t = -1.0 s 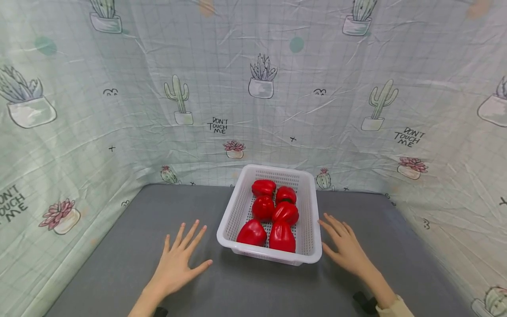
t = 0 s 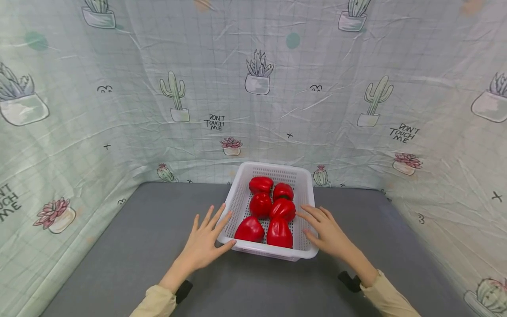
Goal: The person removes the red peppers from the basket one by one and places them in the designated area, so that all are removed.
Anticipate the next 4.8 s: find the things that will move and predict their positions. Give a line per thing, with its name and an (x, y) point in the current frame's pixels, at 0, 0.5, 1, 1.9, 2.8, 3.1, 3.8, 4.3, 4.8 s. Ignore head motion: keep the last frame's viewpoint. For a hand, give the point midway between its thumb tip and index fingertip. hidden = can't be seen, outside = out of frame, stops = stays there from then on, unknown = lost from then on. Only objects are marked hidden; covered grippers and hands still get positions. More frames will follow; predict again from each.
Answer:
red bell pepper: (280, 235) (280, 235) (280, 235) (280, 235) (281, 236) (281, 236) (283, 231) (289, 229) (294, 226)
right hand: (299, 225) (286, 226) (280, 231) (278, 240) (278, 240) (279, 240) (280, 234) (285, 232) (293, 229)

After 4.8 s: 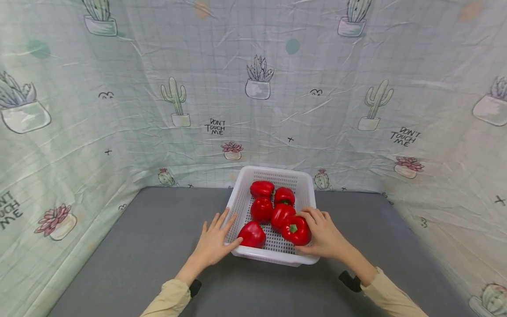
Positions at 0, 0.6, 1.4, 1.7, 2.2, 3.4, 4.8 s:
red bell pepper: (296, 231) (307, 220) (326, 206) (331, 202) (333, 194) stops
right hand: (295, 234) (305, 224) (328, 206) (333, 201) (335, 192) (335, 193) (331, 193)

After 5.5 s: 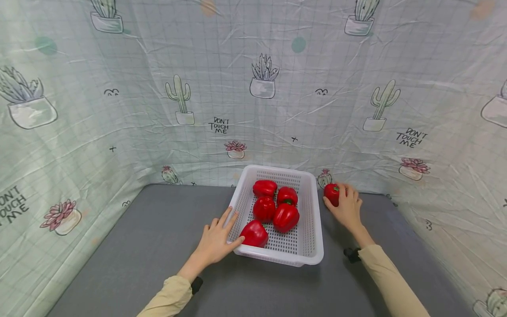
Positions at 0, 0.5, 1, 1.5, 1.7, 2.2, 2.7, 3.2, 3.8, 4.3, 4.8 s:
right hand: (330, 191) (326, 197) (316, 201) (301, 210) (295, 212) (285, 218) (284, 219) (284, 218) (283, 218) (282, 216) (280, 213)

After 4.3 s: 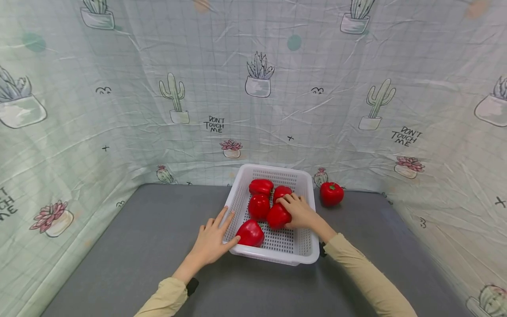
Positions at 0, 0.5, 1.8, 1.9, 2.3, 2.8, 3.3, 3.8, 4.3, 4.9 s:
red bell pepper: (279, 215) (279, 212) (290, 206) (294, 204) (310, 204) (325, 203) (338, 203) (351, 203) (357, 204) (356, 197)
right hand: (278, 215) (276, 212) (288, 205) (291, 205) (308, 206) (323, 203) (337, 202) (350, 202) (355, 203) (356, 195)

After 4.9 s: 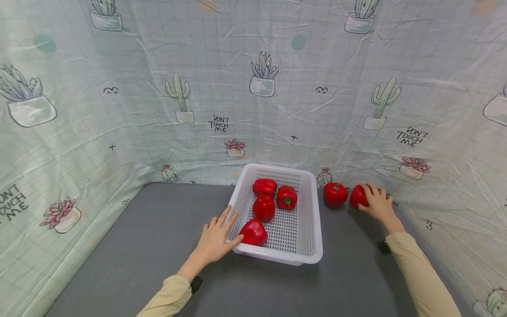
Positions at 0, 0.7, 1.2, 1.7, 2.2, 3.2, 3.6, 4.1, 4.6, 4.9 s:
right hand: (360, 195) (358, 196) (357, 197) (355, 197) (356, 197) (341, 201) (328, 199) (306, 189) (281, 172) (272, 167)

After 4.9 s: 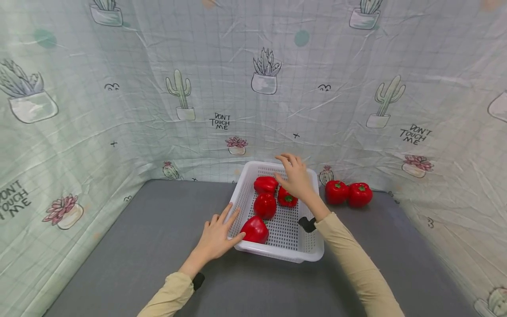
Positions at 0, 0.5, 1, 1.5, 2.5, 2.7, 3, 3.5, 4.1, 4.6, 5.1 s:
red bell pepper: (265, 185) (265, 185) (265, 185) (265, 185) (266, 186) (265, 187) (266, 184) (265, 181) (268, 176) (276, 173) (291, 176)
right hand: (274, 166) (270, 171) (267, 179) (266, 182) (269, 186) (269, 186) (268, 185) (266, 181) (266, 176) (271, 174) (285, 178)

